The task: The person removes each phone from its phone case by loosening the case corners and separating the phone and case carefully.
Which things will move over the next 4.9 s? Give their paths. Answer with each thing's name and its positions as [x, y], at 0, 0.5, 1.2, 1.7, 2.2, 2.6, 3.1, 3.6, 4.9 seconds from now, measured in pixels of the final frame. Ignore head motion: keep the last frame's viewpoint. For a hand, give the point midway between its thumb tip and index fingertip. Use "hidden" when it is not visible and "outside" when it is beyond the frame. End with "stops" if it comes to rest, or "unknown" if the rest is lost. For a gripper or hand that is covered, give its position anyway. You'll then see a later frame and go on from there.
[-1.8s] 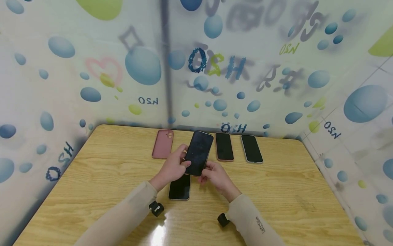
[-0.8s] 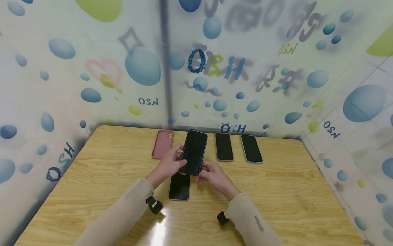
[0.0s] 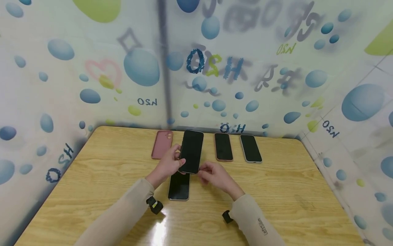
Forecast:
black-screen smartphone: [191, 152] [192, 152] [195, 154] [194, 153] [195, 151] [200, 151] [203, 150] [206, 153] [211, 169]
black phone case: hidden hidden hidden [184, 153] [184, 151] [185, 151] [186, 149] [186, 146] [185, 139]
left hand: [182, 156] [184, 157] [185, 159] [185, 158] [182, 156] [181, 154] [179, 152] [176, 149] [176, 142]
right hand: [195, 173] [194, 176] [194, 175] [195, 174] [198, 169] [202, 168] [205, 167] [208, 169] [214, 185]

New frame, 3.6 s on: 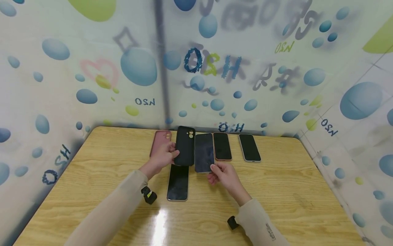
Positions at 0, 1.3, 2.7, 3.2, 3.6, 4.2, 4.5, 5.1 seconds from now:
black-screen smartphone: [204, 152] [210, 168] [207, 179] stops
black phone case: [185, 146] [183, 139] [184, 138] [183, 138] [183, 138] [183, 141] [183, 143] [185, 145]
left hand: [175, 149] [174, 142] [174, 140] [174, 140] [174, 140] [174, 142] stops
right hand: [207, 169] [213, 185] [210, 196] [211, 201] [212, 202] [215, 194] [217, 190] [217, 189]

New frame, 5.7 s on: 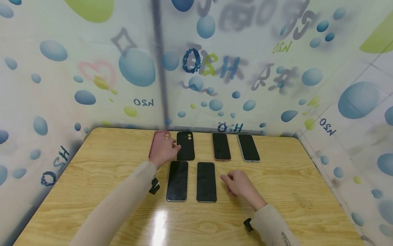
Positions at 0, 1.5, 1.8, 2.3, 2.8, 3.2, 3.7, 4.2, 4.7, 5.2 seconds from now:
black-screen smartphone: [222, 146] [222, 146] [222, 146] [222, 146] [220, 145] [220, 145] [219, 145] [214, 145] [206, 148] [204, 151]
pink phone case: [223, 160] [223, 160] [223, 160] [223, 160] [213, 148] [213, 149] [217, 159] [213, 161] [207, 167] [204, 171]
left hand: [175, 144] [183, 155] [185, 156] [185, 156] [184, 155] [184, 154] [187, 151] [191, 152] [196, 155] [197, 159]
right hand: [221, 182] [223, 156] [220, 156] [219, 159] [218, 158] [222, 153] [223, 149] [218, 152] [211, 156] [208, 160]

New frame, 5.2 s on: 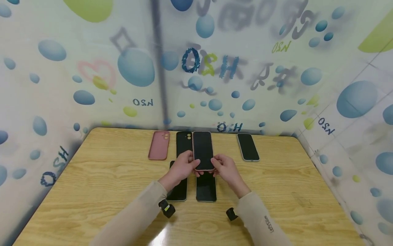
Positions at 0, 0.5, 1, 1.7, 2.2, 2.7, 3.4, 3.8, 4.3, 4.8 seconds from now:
black-screen smartphone: [203, 151] [208, 159] [210, 161] [210, 161] [211, 161] [211, 160] [204, 154] [204, 153] [204, 152] [208, 155]
pink phone case: [204, 170] [207, 177] [209, 180] [204, 156] [203, 157] [201, 155] [196, 152] [195, 151] [196, 151] [199, 150]
left hand: [197, 159] [200, 166] [200, 168] [201, 169] [200, 169] [199, 168] [195, 162] stops
right hand: [208, 160] [215, 149] [217, 149] [220, 151] [219, 150] [217, 147] [208, 160] [207, 166] [204, 169] [207, 172]

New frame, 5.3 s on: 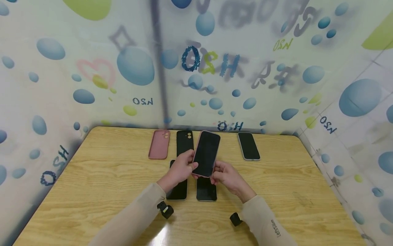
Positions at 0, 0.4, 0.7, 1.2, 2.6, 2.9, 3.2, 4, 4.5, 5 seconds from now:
black-screen smartphone: [206, 154] [205, 153] [205, 153] [205, 152] [210, 154] [214, 155] [217, 156] [223, 157] [228, 158] [231, 162]
pink phone case: [197, 152] [196, 152] [195, 152] [195, 151] [199, 151] [201, 154] [203, 155] [205, 151] [204, 147] [204, 144]
left hand: [196, 161] [195, 160] [195, 160] [195, 160] [198, 159] [198, 161] [199, 161] [197, 157] [196, 152] [195, 150]
right hand: [206, 172] [205, 170] [206, 171] [208, 174] [209, 169] [216, 171] [222, 172] [228, 173] [233, 175] [236, 176]

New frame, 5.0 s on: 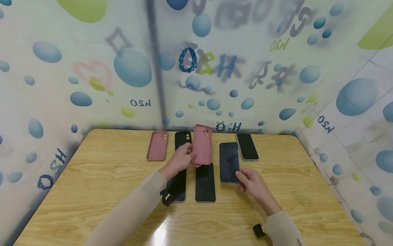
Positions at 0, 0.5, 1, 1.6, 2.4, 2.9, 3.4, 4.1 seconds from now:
black-screen smartphone: [230, 163] [232, 168] [232, 175] [232, 180] stops
pink phone case: [202, 145] [203, 143] [203, 143] [204, 142] [204, 143] [207, 144] [209, 143] [211, 144]
left hand: [193, 151] [194, 149] [195, 149] [196, 149] [196, 150] [200, 149] [203, 147] [205, 146]
right hand: [235, 177] [236, 182] [236, 188] [235, 195] [238, 197] [242, 194] [245, 187] [247, 178]

